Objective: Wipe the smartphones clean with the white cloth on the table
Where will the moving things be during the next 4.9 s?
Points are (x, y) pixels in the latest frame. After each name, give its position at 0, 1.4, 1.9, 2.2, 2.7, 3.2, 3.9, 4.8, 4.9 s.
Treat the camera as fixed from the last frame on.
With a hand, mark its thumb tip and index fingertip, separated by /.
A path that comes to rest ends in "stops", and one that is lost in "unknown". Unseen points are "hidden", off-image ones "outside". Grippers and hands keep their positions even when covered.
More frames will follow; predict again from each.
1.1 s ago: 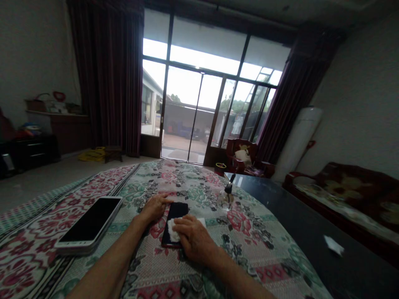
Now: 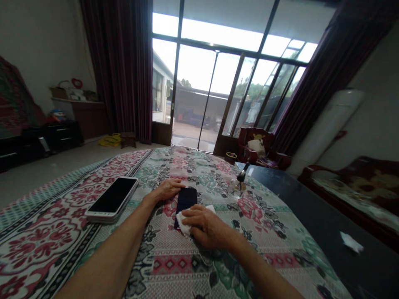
white wiping cloth: (183, 222) (186, 211) (187, 194) (183, 203) (182, 192) (182, 203) (178, 210) (176, 227) (178, 225)
right hand: (193, 228)/(184, 232) (193, 214)/(182, 214) (193, 195)/(185, 196) (188, 204)/(183, 208) (185, 194)/(181, 194) (188, 203)/(180, 207) (184, 214)/(177, 214) (185, 236)/(172, 231) (187, 232)/(174, 228)

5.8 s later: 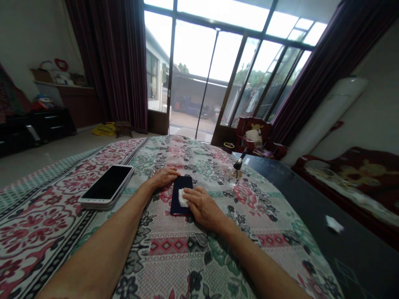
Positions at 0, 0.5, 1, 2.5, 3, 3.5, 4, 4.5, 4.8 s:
white wiping cloth: (183, 198) (185, 181) (186, 192) (177, 182) (176, 191) (172, 216) (176, 215) (179, 212) (183, 207)
left hand: (177, 178)/(180, 181) (176, 177)/(181, 179) (176, 177)/(180, 179) (174, 179)/(177, 179) (175, 178)/(178, 180) (176, 178)/(179, 179) (176, 177)/(178, 178) (172, 188)/(177, 185) (172, 188)/(176, 185)
right hand: (189, 202)/(180, 199) (190, 182)/(184, 181) (191, 191)/(183, 194) (182, 184)/(176, 186) (182, 193)/(174, 196) (183, 223)/(168, 223) (185, 218)/(173, 214) (187, 216)/(175, 213) (190, 211)/(179, 207)

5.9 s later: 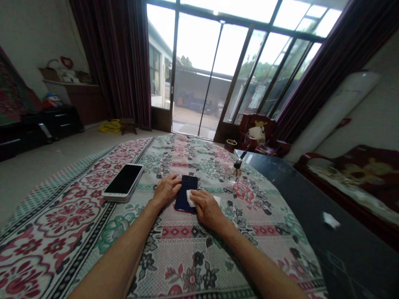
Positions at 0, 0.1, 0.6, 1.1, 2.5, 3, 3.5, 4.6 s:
white wiping cloth: (191, 199) (189, 204) (178, 206) (191, 212) (207, 203) (190, 209) (189, 210) (192, 201)
left hand: (179, 185)/(182, 181) (179, 185)/(182, 181) (179, 185)/(182, 181) (179, 185)/(182, 181) (178, 185)/(182, 181) (179, 185)/(182, 180) (179, 185)/(181, 181) (177, 211)/(181, 185)
right hand: (196, 203)/(187, 200) (197, 209)/(187, 206) (181, 216)/(175, 214) (199, 215)/(189, 217) (183, 213)/(179, 216) (194, 211)/(190, 215) (191, 208)/(187, 210) (195, 201)/(190, 203)

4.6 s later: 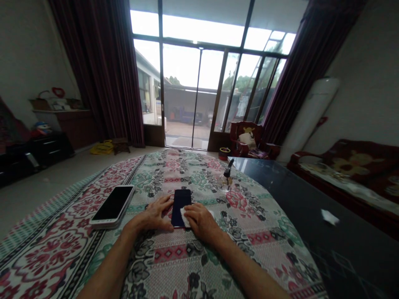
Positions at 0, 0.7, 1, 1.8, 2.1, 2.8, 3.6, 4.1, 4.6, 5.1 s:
white wiping cloth: (185, 217) (188, 212) (187, 210) (182, 192) (183, 205) (181, 192) (190, 194) (188, 208) (184, 218) (187, 214)
dark blue smartphone: (181, 207) (185, 202) (186, 201) (186, 205) (186, 201) (187, 205) (187, 203) (188, 201) stops
left hand: (171, 229)/(173, 201) (178, 221)/(179, 200) (179, 219)/(179, 200) (179, 218)/(179, 201) (179, 218)/(180, 201) (181, 218)/(179, 202) (180, 218)/(180, 202) (180, 218)/(180, 202) (177, 221)/(179, 203) (176, 219)/(180, 203)
right hand: (188, 216)/(183, 219) (191, 212)/(185, 212) (189, 209)/(184, 210) (182, 191)/(181, 195) (185, 206)/(181, 208) (183, 191)/(181, 194) (193, 195)/(188, 196) (191, 211)/(186, 210) (186, 219)/(179, 218) (190, 216)/(185, 218)

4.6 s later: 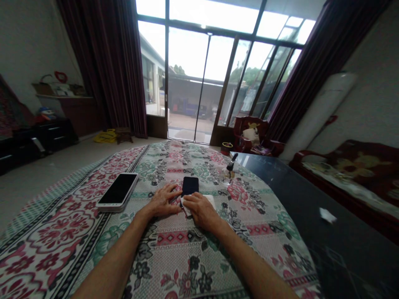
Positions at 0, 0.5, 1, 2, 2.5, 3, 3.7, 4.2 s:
white wiping cloth: (186, 207) (189, 203) (189, 202) (189, 195) (187, 183) (187, 187) (208, 198) (207, 199)
right hand: (188, 208)/(181, 207) (192, 205)/(186, 207) (192, 205)/(185, 204) (192, 196)/(186, 196) (189, 184)/(185, 186) (189, 187)/(184, 189) (190, 205)/(182, 204) (192, 208)/(183, 205)

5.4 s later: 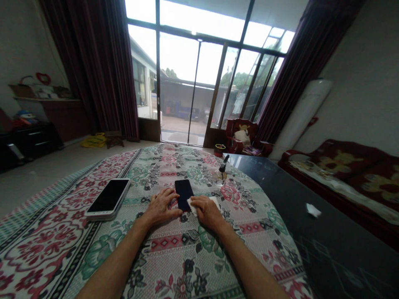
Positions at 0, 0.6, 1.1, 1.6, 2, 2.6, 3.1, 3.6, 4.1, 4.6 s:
white wiping cloth: (192, 206) (186, 205) (183, 204) (180, 190) (181, 183) (181, 181) (198, 188) (192, 181) (197, 183) (196, 190)
right hand: (197, 207)/(189, 206) (190, 208)/(181, 205) (184, 204)/(179, 205) (182, 189)/(180, 193) (182, 180)/(179, 184) (184, 181)/(179, 180) (181, 185)/(177, 183) (176, 187)/(170, 184) (181, 186)/(175, 183) (181, 199)/(170, 193)

